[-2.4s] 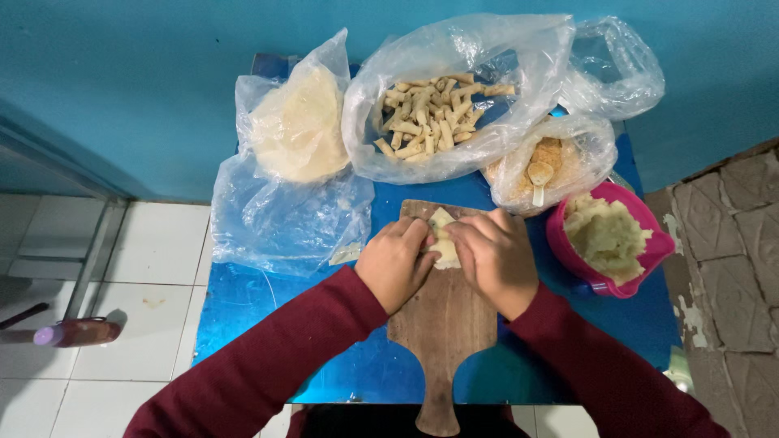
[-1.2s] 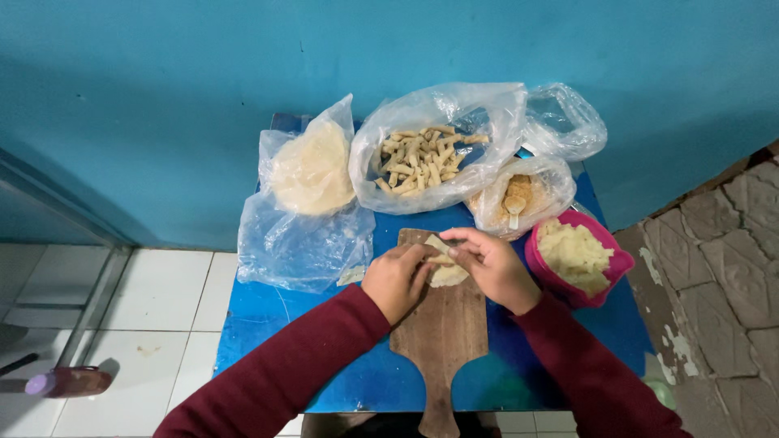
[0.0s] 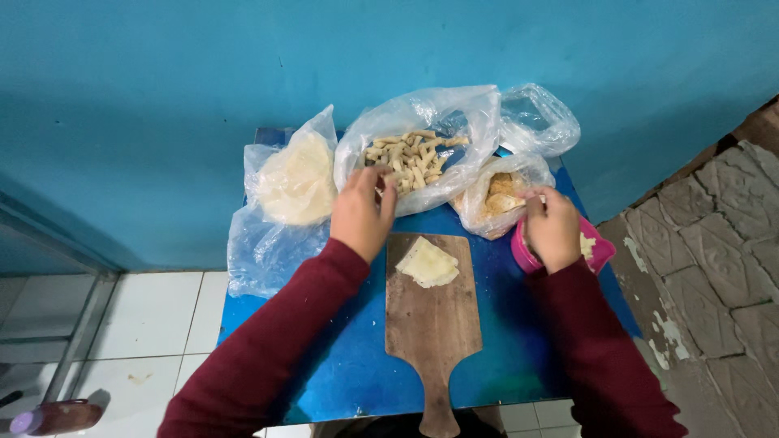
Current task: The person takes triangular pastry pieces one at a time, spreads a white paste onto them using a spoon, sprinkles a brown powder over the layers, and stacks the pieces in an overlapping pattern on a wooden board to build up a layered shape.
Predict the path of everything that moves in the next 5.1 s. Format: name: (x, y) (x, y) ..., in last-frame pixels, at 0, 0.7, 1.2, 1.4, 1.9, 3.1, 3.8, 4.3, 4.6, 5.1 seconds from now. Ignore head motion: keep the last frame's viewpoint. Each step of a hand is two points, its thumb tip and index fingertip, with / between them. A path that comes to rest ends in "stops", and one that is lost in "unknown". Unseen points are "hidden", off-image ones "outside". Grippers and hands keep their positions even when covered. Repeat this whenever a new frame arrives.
white plastic spoon: (511, 202) (524, 205) (455, 262) (454, 262) (460, 264) (512, 208) stops
left hand: (392, 184)/(388, 175) (412, 274)/(408, 260) (409, 277)/(404, 272) (413, 272)/(408, 264) (418, 277)/(417, 272) (419, 283)/(440, 255) (422, 280)/(437, 260) (429, 284)/(438, 268) (419, 300)/(435, 282) (435, 300)/(430, 280)
right hand: (528, 188)/(520, 188) (562, 195)/(550, 195) (484, 249)/(474, 251) (481, 255)/(474, 255) (485, 257)/(478, 257) (514, 230)/(525, 204) (460, 284)/(465, 273) (460, 280)/(458, 264) (461, 279)/(458, 269) (445, 281)/(448, 276)

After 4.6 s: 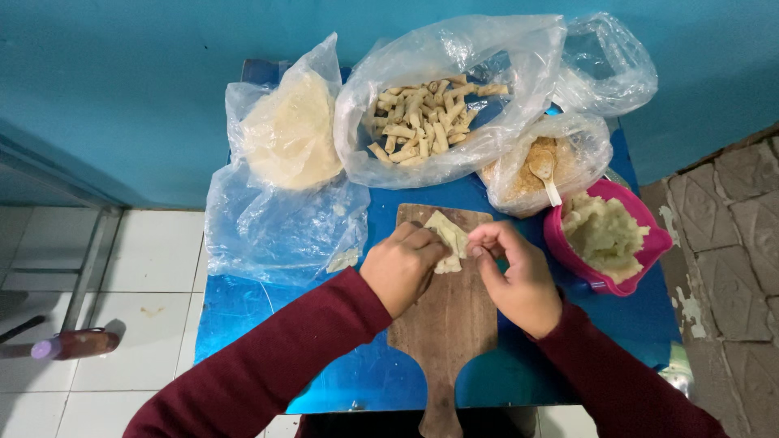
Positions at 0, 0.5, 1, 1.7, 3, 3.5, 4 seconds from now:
triangular pastry wrapper: (448, 241) (447, 234) (449, 233) (447, 234) (445, 227) stops
left hand: (428, 269)/(446, 253) (445, 272)/(441, 250) (437, 241)/(436, 240) (441, 243)/(443, 236) (434, 249)/(435, 235) (433, 252)/(436, 239) (434, 239)/(439, 233)
right hand: (476, 252)/(474, 241) (457, 251)/(461, 247) (457, 261)/(463, 252) (456, 247)/(461, 240) (459, 247)/(453, 238) (450, 242)/(459, 229) (455, 245)/(448, 237)

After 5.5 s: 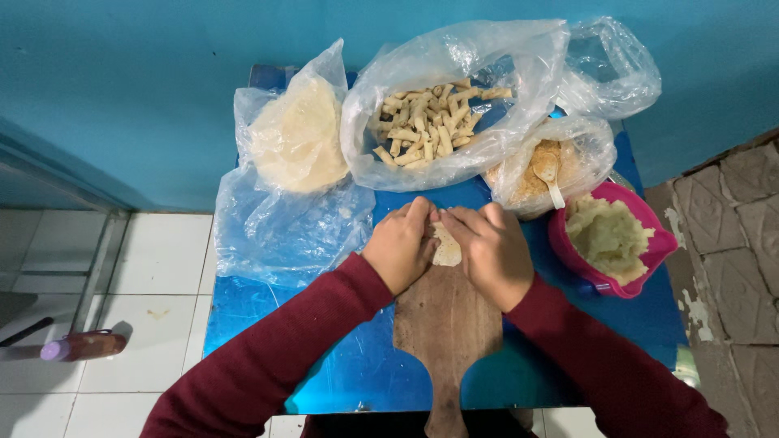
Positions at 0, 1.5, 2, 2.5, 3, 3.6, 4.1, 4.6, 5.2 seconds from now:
white plastic spoon: (551, 181) (551, 177) (567, 157) (557, 168) (544, 191) (478, 229) (478, 230) (502, 222) (561, 178)
left hand: (434, 241)/(430, 216) (422, 244)/(409, 225) (434, 233)/(423, 219) (425, 239)/(422, 224) (425, 239)/(420, 222) (428, 240)/(424, 221) (430, 240)/(429, 222) (435, 238)/(437, 211) (438, 240)/(443, 204)
right hand: (462, 236)/(440, 215) (545, 189)/(551, 177) (582, 163)/(580, 160) (592, 171)/(581, 165) (596, 190)/(581, 190) (512, 230)/(502, 221) (513, 229)/(503, 222) (549, 214)/(534, 214) (495, 232)/(496, 222)

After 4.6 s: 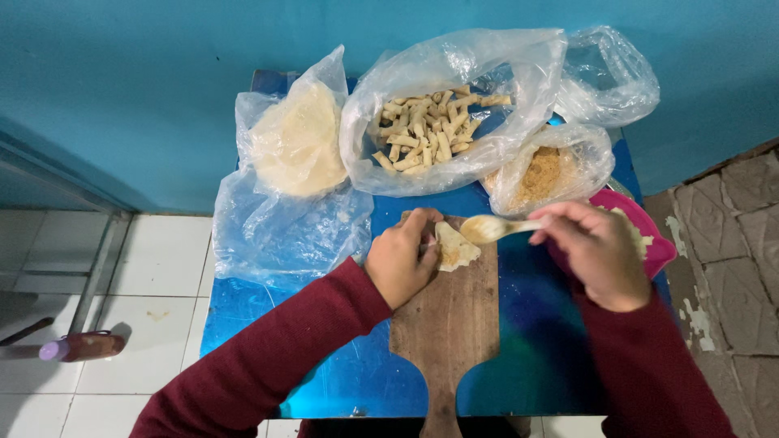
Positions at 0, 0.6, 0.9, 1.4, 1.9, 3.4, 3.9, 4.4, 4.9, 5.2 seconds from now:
white plastic spoon: (502, 227) (559, 186) stops
triangular pastry wrapper: (454, 248) (454, 246) (453, 246) (450, 248) (447, 244) (450, 238) (451, 233) (448, 233) (445, 227) (443, 228)
left hand: (434, 243)/(437, 217) (437, 245)/(442, 209) (441, 248)/(446, 213) (439, 252)/(445, 226) (428, 267)/(445, 245) (436, 248)/(445, 239) (437, 239)/(439, 237) (435, 233)/(444, 226) (433, 228)/(435, 225) (435, 230)/(433, 224)
right hand: (548, 221)/(533, 220) (494, 238)/(495, 228) (474, 249)/(480, 243) (470, 245)/(475, 228) (465, 264)/(458, 252) (463, 240)/(457, 238) (456, 240)/(457, 236) (457, 232)/(456, 230) (455, 228)/(452, 221) (456, 230)/(450, 224)

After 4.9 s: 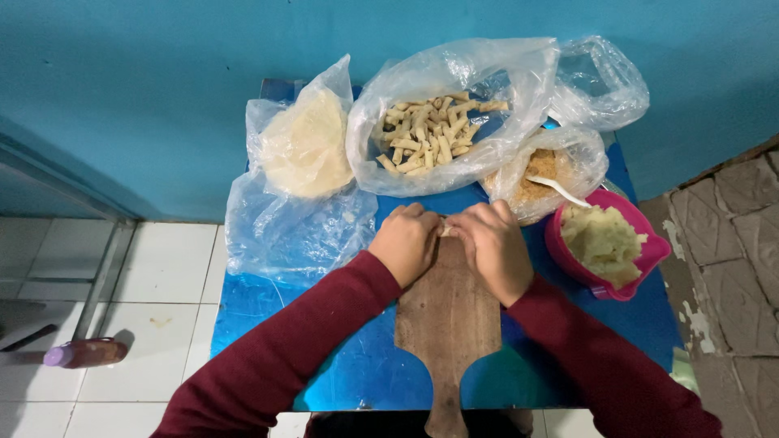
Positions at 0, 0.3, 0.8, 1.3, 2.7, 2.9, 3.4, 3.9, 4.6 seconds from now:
triangular pastry wrapper: (447, 229) (445, 229) (440, 215) (441, 221) hidden hidden hidden hidden hidden
clear plastic bag of pastry sheets: (302, 183) (302, 183) (302, 183) (302, 183) (307, 164) (312, 159) (302, 164) (306, 156) (301, 152)
left hand: (435, 231)/(436, 227) (437, 232)/(435, 227) (432, 224)/(435, 206) (435, 227)/(437, 215) (293, 191)/(290, 190) (289, 186)/(289, 180) (312, 203)/(309, 167) (332, 128)/(349, 92) (333, 110)/(351, 84)
right hand: (457, 230)/(453, 224) (457, 232)/(452, 226) (466, 230)/(445, 205) (460, 213)/(455, 189) (455, 220)/(459, 187) (457, 221)/(462, 190) (454, 224)/(456, 192) stops

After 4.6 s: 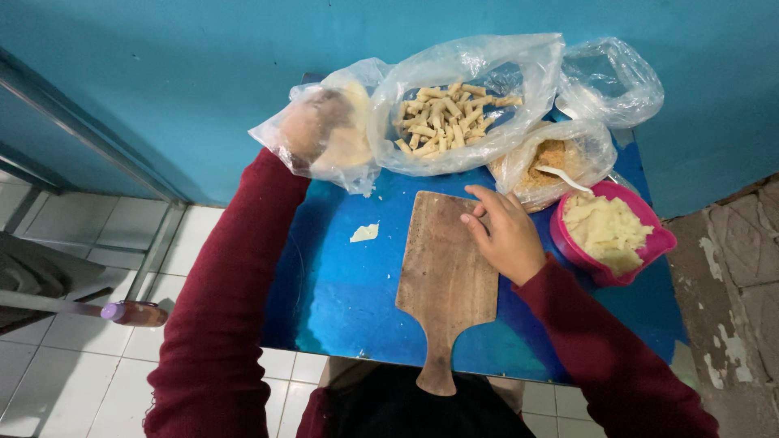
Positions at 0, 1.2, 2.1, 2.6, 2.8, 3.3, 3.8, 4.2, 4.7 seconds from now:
stack of triangular pastry wrappers: (341, 146) (336, 163) (346, 238) (460, 220) (468, 229) (460, 240) (458, 240) (458, 240) (458, 251)
clear plastic bag of pastry sheets: (331, 131) (333, 137) (337, 153) stops
left hand: (362, 97)/(379, 74) (340, 123)/(353, 101) (348, 216)/(347, 221) (443, 204)/(451, 215) (436, 199)/(449, 207) (443, 227)/(474, 239) (456, 268)/(472, 227) (456, 271)/(466, 224) (454, 277)/(467, 229)
right hand: (464, 216)/(467, 186) (465, 219)/(469, 191) (452, 235)/(451, 211) (459, 246)/(472, 215) (482, 230)/(485, 213) (459, 256)/(462, 238) (468, 260)/(466, 247) (466, 257)/(467, 244) (478, 254)/(475, 252)

